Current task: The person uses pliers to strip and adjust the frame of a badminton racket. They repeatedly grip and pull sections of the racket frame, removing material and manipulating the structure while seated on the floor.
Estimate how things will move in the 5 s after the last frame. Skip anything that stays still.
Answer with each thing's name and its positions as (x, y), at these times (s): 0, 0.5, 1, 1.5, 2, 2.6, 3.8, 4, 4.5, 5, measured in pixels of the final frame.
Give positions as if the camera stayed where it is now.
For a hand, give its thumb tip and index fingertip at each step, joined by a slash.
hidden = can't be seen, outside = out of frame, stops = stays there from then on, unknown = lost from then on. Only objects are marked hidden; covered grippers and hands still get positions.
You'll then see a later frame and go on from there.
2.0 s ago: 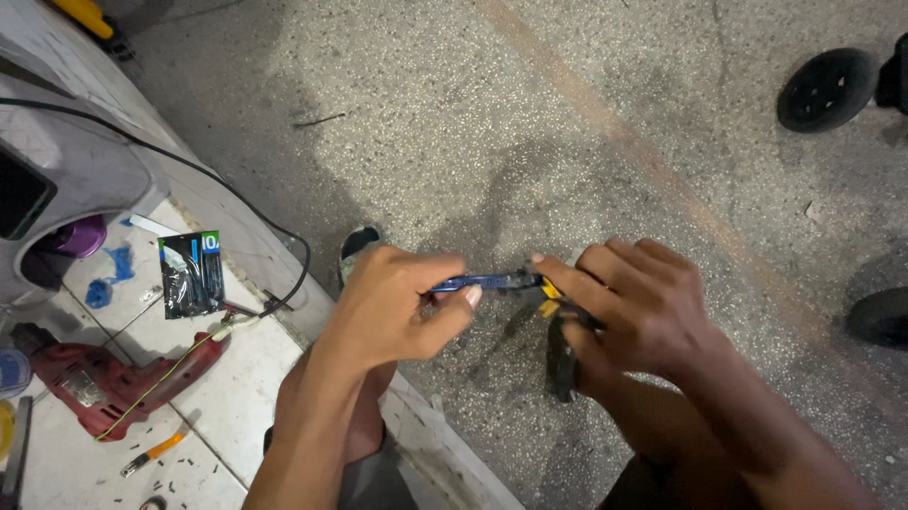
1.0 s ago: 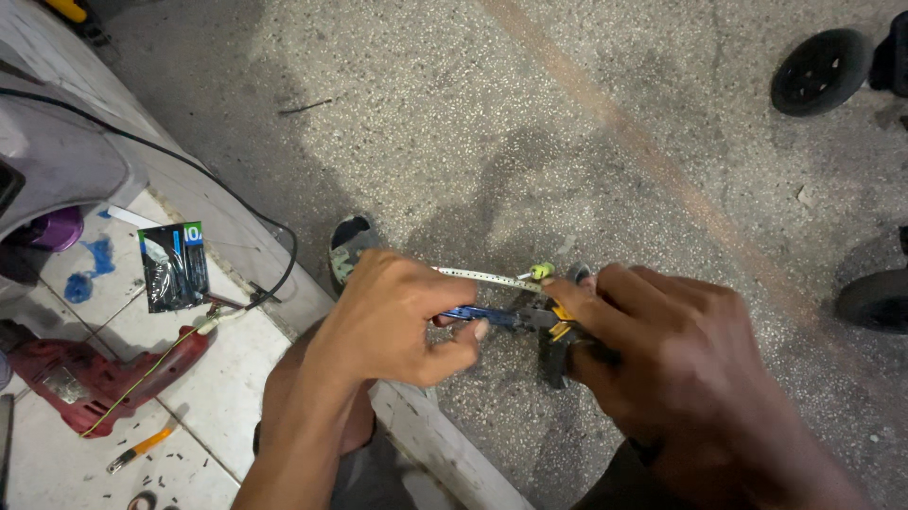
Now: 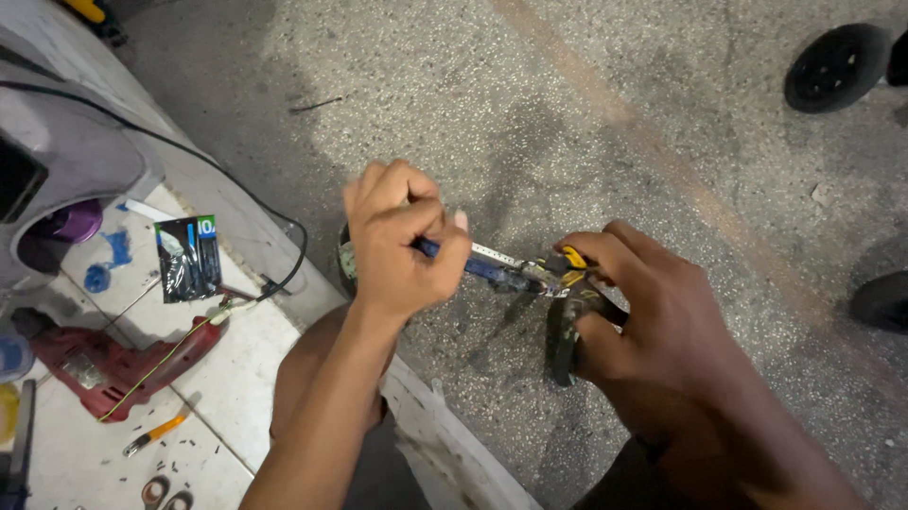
blue and white badminton racket: (480, 265) (418, 257) (432, 260) (436, 254) (431, 250) (431, 248) (413, 244) (412, 258) (418, 247) (409, 239)
yellow and black pliers: (573, 269) (523, 325) (512, 311) (509, 301) (511, 301) (509, 284) (501, 266) (494, 284) (501, 269) (493, 266)
left hand: (457, 218)/(433, 249) (353, 169)/(376, 209) (388, 163)/(404, 201) (363, 161)/(409, 218) (360, 161)/(407, 216) (348, 160)/(398, 215) (309, 156)/(375, 212) (311, 152)/(380, 216) (307, 149)/(376, 209) (293, 157)/(364, 209)
right hand: (588, 316)/(552, 271) (541, 365)/(528, 311) (516, 353)/(515, 288) (518, 329)/(503, 265) (519, 340)/(495, 275) (512, 303)/(496, 262) (506, 263)/(488, 235) (497, 285)/(475, 263) (497, 277)/(483, 251) (504, 262)/(487, 230)

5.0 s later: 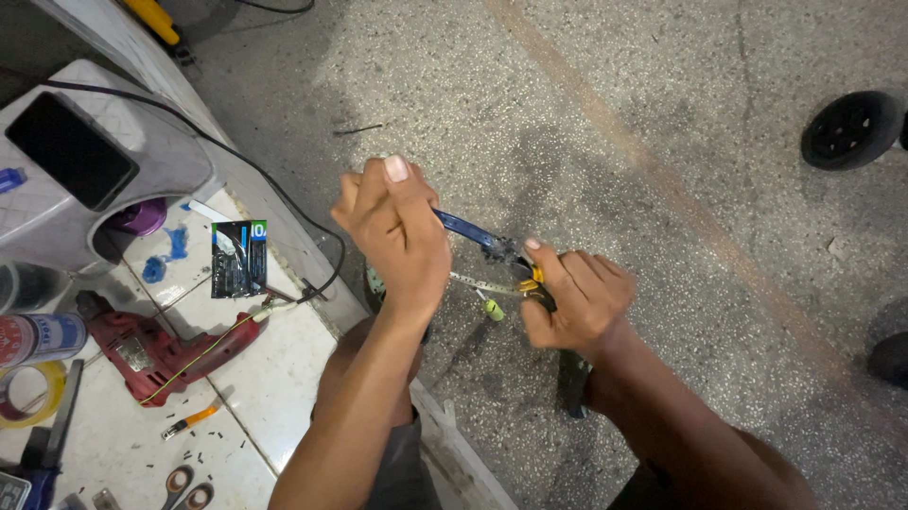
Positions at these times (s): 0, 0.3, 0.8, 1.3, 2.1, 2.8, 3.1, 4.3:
blue and white badminton racket: (475, 245) (472, 244) (479, 251) (464, 246) (475, 250) (495, 253) (494, 252) (512, 211)
yellow and black pliers: (533, 282) (524, 284) (536, 284) (528, 282) (539, 277) (546, 276) (546, 274) (578, 228)
left hand: (390, 167)/(436, 217) (390, 162)/(433, 212) (403, 166)/(445, 217) (379, 166)/(422, 216) (401, 170)/(439, 221) (467, 183)/(445, 221) (462, 188)/(442, 219) (536, 202)/(482, 183)
right hand: (543, 280)/(531, 248) (536, 296)/(521, 250) (554, 322)/(523, 274) (542, 303)/(522, 259) (548, 299)/(533, 239) (549, 307)/(540, 257) (543, 311)/(531, 260) (568, 263)/(559, 223)

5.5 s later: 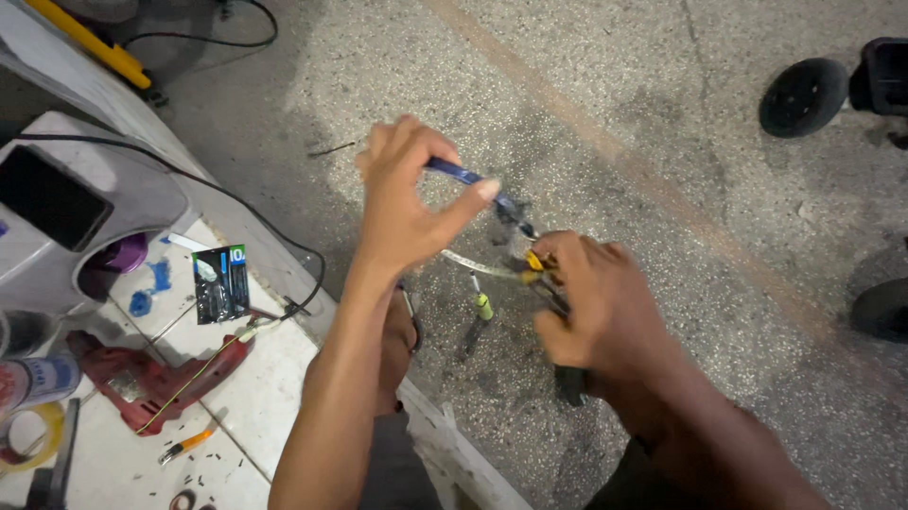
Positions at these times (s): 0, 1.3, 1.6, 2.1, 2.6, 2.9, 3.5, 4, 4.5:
blue and white badminton racket: (475, 213) (499, 225) (500, 227) (502, 225) (502, 220) (510, 207) (524, 224) (541, 224) (523, 204)
yellow and black pliers: (536, 269) (581, 274) (565, 281) (567, 277) (600, 244) (605, 242) (724, 208) (687, 236) (582, 286)
left hand: (495, 184)/(456, 166) (522, 201)/(501, 178) (522, 202)/(499, 178) (523, 202)/(497, 178) (518, 193)/(489, 174) (525, 206)/(495, 183) (520, 220)/(496, 187) (542, 215)/(515, 187) (534, 207)/(507, 186)
right hand: (544, 331)/(530, 264) (586, 315)/(587, 246) (568, 327)/(569, 259) (569, 322)/(566, 260) (603, 283)/(586, 272) (606, 276)/(587, 277) (729, 253)/(694, 214) (650, 273)/(704, 279) (582, 315)/(577, 327)

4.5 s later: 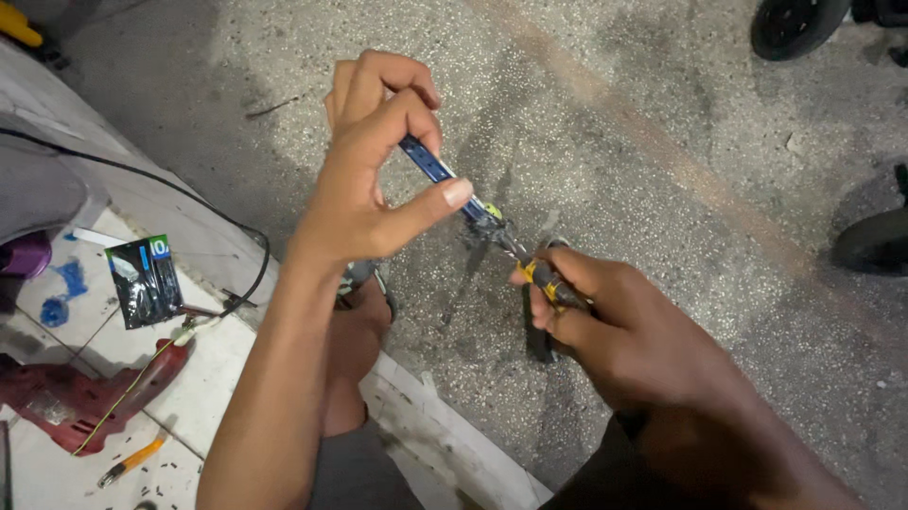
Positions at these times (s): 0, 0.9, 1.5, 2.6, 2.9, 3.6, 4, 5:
blue and white badminton racket: (454, 184) (499, 211) (484, 209) (433, 226) (433, 269) (443, 255) (454, 258) (469, 265)
yellow and black pliers: (539, 275) (588, 306) (580, 302) (528, 274) (518, 292) (553, 273) (539, 266) (550, 278)
left hand: (467, 188)/(435, 159) (542, 234)/(504, 193) (523, 232)/(487, 194) (456, 203)/(426, 161) (468, 215)/(451, 183) (485, 182)/(457, 178) (505, 194)/(470, 186) (517, 193)/(485, 193)
right hand: (540, 310)/(535, 324) (563, 336)/(571, 356) (565, 346)/(556, 343) (533, 308)/(528, 287) (526, 309)/(519, 285) (554, 318)/(554, 251) (563, 308)/(532, 237) (562, 290)/(547, 256)

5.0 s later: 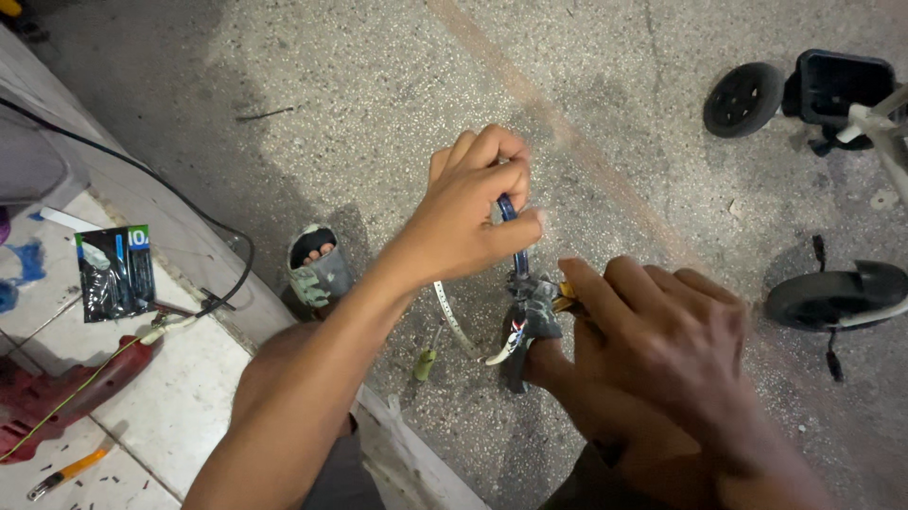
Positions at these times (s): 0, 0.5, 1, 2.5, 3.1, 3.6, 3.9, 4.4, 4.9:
blue and white badminton racket: (485, 280) (486, 272) (463, 277) (478, 242) (508, 249) (500, 236) (483, 214) (490, 216) (490, 220)
yellow and black pliers: (565, 297) (562, 289) (548, 293) (549, 284) (554, 274) (539, 289) (574, 270) (573, 258) (562, 261)
left hand: (537, 218)/(507, 215) (522, 199)/(492, 202) (522, 199)/(488, 202) (471, 181)/(444, 189) (497, 183)/(472, 199) (485, 182)/(462, 193) (524, 197)/(463, 171) (504, 241)/(460, 162) (501, 245)/(461, 166)
right hand: (574, 309)/(564, 276) (564, 322)/(549, 305) (552, 362)/(519, 333) (551, 334)/(550, 277) (547, 298)/(551, 239) (546, 321)/(551, 280) (576, 307)/(576, 262) (579, 298)/(584, 243) (567, 304)/(569, 244)

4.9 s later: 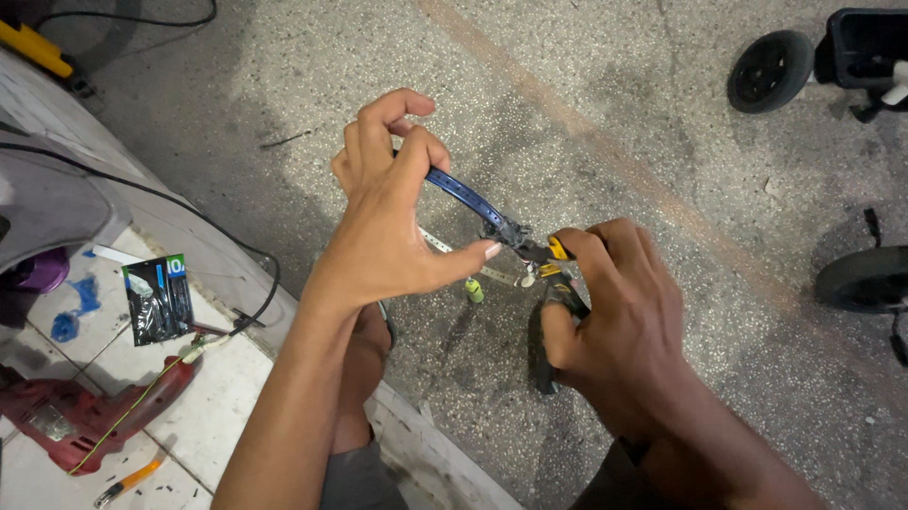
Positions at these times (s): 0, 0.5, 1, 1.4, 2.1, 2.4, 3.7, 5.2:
blue and white badminton racket: (475, 227) (477, 228) (481, 232) (481, 231) (474, 237) (454, 258) (463, 293) (451, 282)
yellow and black pliers: (555, 261) (564, 257) (559, 268) (560, 266) (540, 274) (546, 286) (538, 306) (529, 297)
left hand: (489, 250)/(442, 177) (496, 259)/(455, 184) (503, 265)/(465, 194) (506, 262)/(467, 190) (495, 269)/(458, 197) (471, 186)/(439, 211) (509, 220)/(494, 233) (487, 202)/(460, 218)
right hand: (563, 303)/(561, 243) (575, 299)/(568, 230) (566, 298)/(557, 229) (566, 292)/(543, 255) (546, 319)/(554, 329) (552, 319)/(525, 260) (562, 308)/(530, 272) (529, 338)/(502, 319)

